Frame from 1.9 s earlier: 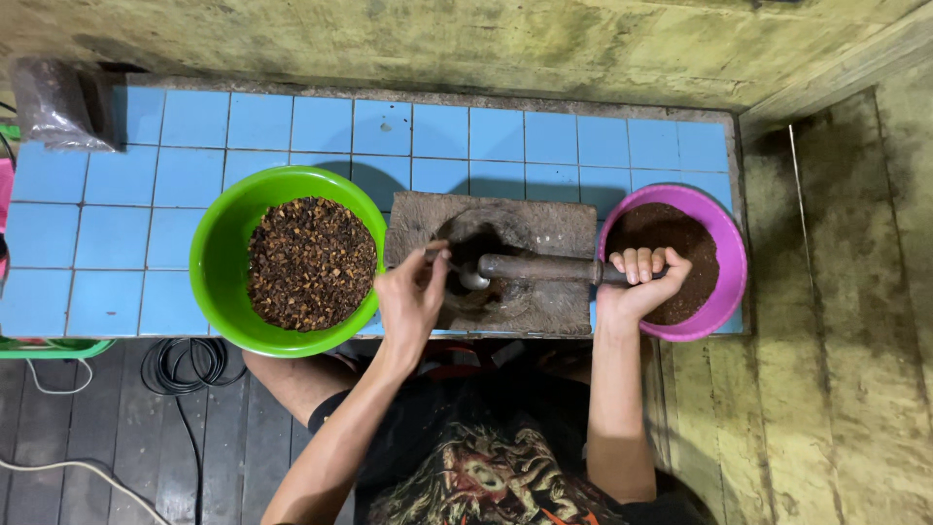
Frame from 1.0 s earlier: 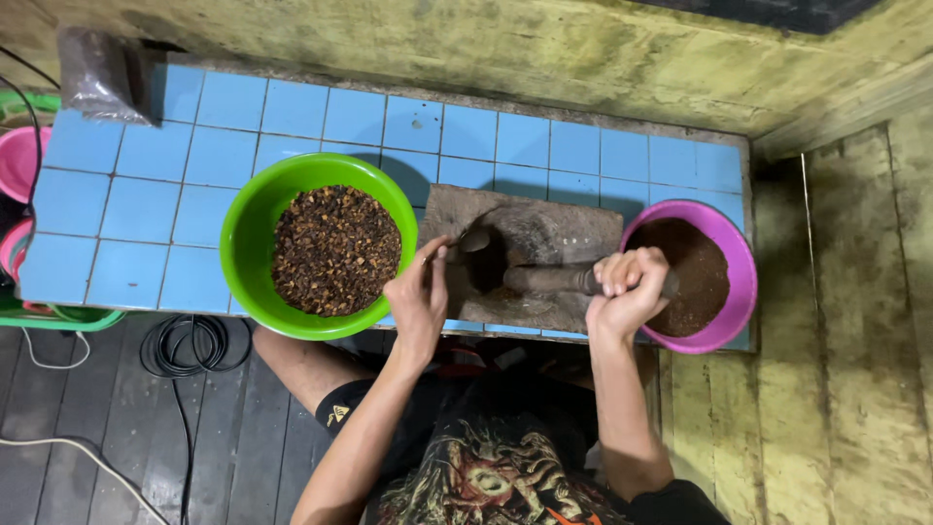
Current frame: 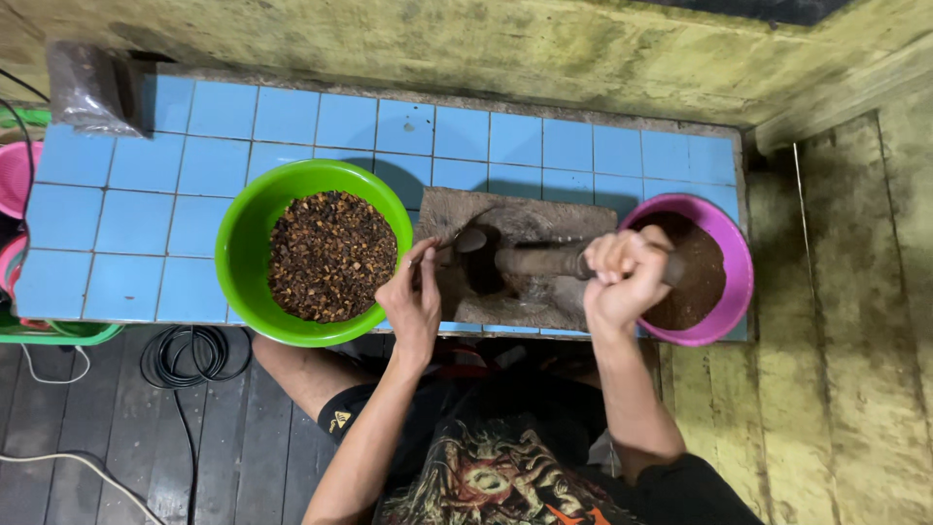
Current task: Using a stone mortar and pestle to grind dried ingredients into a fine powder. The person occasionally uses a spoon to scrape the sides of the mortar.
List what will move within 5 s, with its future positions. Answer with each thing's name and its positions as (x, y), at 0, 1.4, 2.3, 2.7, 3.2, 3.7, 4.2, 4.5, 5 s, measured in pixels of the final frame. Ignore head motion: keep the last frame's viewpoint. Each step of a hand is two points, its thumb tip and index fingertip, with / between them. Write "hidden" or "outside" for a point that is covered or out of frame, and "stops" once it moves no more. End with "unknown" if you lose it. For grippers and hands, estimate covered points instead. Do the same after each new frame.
dark cylindrical pestle: (574, 262) (565, 255) (564, 262) (539, 258) (542, 266) (542, 264) (535, 261) (531, 271) (523, 256)
right hand: (632, 241)/(634, 270) (610, 228)/(612, 258) (612, 239)/(618, 268) (559, 226)/(570, 256) (554, 244)/(563, 273) (548, 248)/(554, 273) (536, 272)/(536, 241) (525, 310)/(510, 262) (513, 235)/(534, 261)

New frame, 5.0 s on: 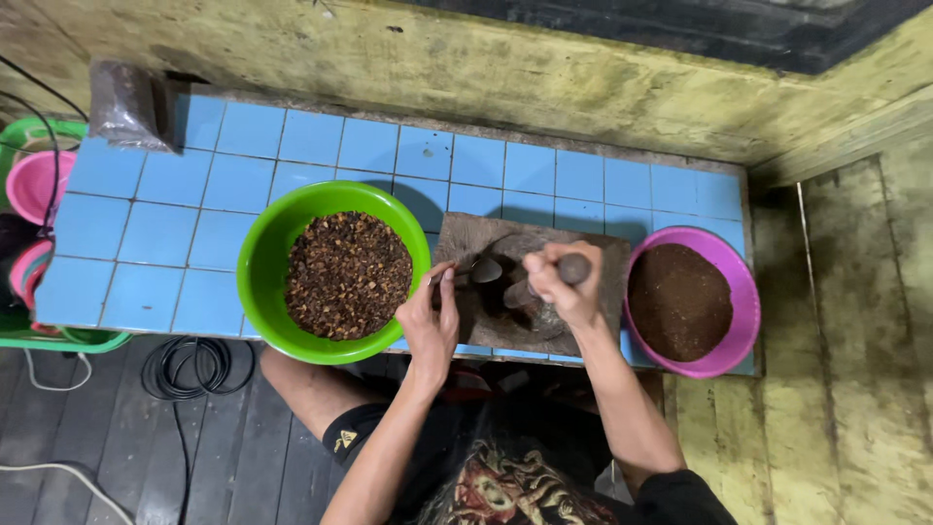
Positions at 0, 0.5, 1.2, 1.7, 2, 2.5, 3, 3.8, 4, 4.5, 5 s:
dark cylindrical pestle: (539, 283) (544, 286) (554, 293) (550, 291) (559, 282) (551, 286) (555, 290) (551, 296) (557, 290) (559, 298) (565, 317)
right hand: (531, 262)/(550, 288) (546, 264)/(548, 293) (567, 273)/(574, 298) (557, 273)/(565, 300) (572, 253)/(580, 285) (557, 262)/(561, 290) (576, 272)/(571, 298) (562, 274)/(565, 304) (576, 266)/(581, 294) (577, 276)/(582, 307) (595, 303)/(596, 331)

